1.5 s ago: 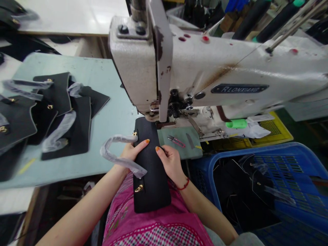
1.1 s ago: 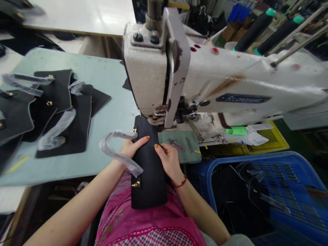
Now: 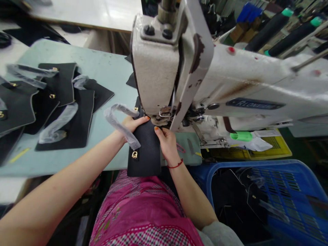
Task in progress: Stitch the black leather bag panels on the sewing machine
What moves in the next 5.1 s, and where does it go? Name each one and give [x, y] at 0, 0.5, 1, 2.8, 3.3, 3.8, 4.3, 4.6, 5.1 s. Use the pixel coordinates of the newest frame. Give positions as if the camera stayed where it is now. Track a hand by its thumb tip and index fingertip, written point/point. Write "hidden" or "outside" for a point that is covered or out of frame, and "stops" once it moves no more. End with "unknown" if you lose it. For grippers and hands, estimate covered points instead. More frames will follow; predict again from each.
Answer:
black leather bag panel with wrapped handle: [145, 138] [144, 133] [143, 131] [139, 123] [137, 121] [139, 120] [143, 126] stops
left hand: [149, 117]/[148, 114] [149, 115]/[149, 110] [150, 121]/[152, 120] unknown
right hand: [155, 127]/[160, 138] [156, 127]/[158, 138] [158, 125]/[156, 134] [153, 124]/[147, 133] [150, 125]/[145, 133] [148, 125]/[146, 135] [154, 127]/[153, 135] [154, 127]/[154, 136] [152, 131]/[154, 140]

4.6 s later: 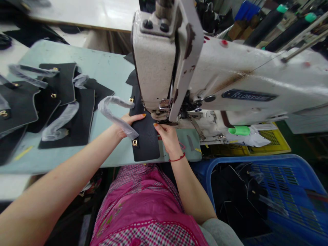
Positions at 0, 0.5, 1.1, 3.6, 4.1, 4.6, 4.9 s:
black leather bag panel with wrapped handle: [143, 123] [144, 123] [143, 122] [147, 127] [148, 129] [148, 128] [147, 125]
left hand: [146, 117]/[149, 113] [145, 121]/[151, 119] [145, 119]/[151, 118] [148, 126]/[147, 121] unknown
right hand: [154, 123]/[154, 132] [152, 127]/[154, 136] [152, 124]/[154, 135] [179, 132]/[174, 129] [165, 123]/[168, 129] [164, 123]/[166, 128] [163, 124]/[163, 130]

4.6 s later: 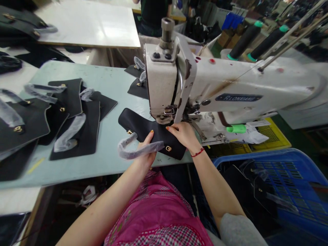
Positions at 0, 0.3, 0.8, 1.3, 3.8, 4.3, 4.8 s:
black leather bag panel with wrapped handle: [152, 133] [151, 130] [148, 124] [145, 121] [141, 118] [137, 127] [133, 137]
right hand: [167, 127]/[168, 132] [166, 128]/[166, 134] [161, 131]/[163, 139] [158, 138]/[153, 139] [160, 129]/[155, 136] [160, 135]/[156, 141] [165, 132]/[162, 136]

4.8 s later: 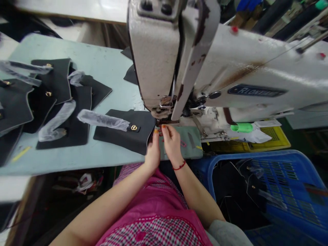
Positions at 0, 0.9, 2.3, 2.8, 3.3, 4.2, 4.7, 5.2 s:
black leather bag panel with wrapped handle: [126, 130] [124, 134] [122, 133] [118, 127] [116, 120] [106, 122] [117, 137] [128, 151]
right hand: [163, 126]/[160, 131] [155, 124]/[160, 136] [157, 134]/[156, 145] [156, 125]/[154, 138] [155, 118]/[150, 128] [152, 127]/[149, 135] [151, 135]/[148, 142] [162, 130]/[159, 139]

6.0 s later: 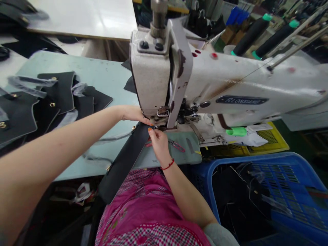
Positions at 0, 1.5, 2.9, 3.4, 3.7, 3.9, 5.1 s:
black leather bag panel with wrapped handle: [126, 161] [152, 167] hidden [128, 169] [103, 187] [94, 186] [129, 88]
black leather bag panel with wrapped handle: [78, 111] [78, 111] [78, 111] [78, 111] [78, 111] [78, 111] [121, 147]
right hand: [149, 129]/[147, 137] [153, 132]/[159, 142] unknown

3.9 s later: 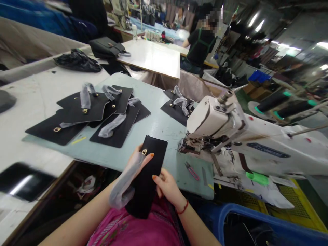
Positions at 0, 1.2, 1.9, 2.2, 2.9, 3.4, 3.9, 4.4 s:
black leather bag panel with wrapped handle: [147, 176] [189, 119] stops
black leather bag panel with wrapped handle: [118, 126] [150, 153] [151, 136] [159, 133] [170, 132] [172, 134] [172, 132] [172, 130]
left hand: [148, 158]/[148, 145] [138, 168]/[136, 161] [160, 155]/[157, 151] [166, 148]/[164, 146] [178, 135]/[176, 133] [175, 143]/[173, 144] [176, 142]/[174, 141] [177, 140]/[175, 138]
right hand: [156, 174]/[154, 170] [160, 166]/[158, 161] [179, 175]/[170, 177] [174, 163]/[169, 171] [183, 149]/[176, 154] [183, 148]/[177, 153] [181, 148]/[176, 153] [179, 145]/[172, 150]

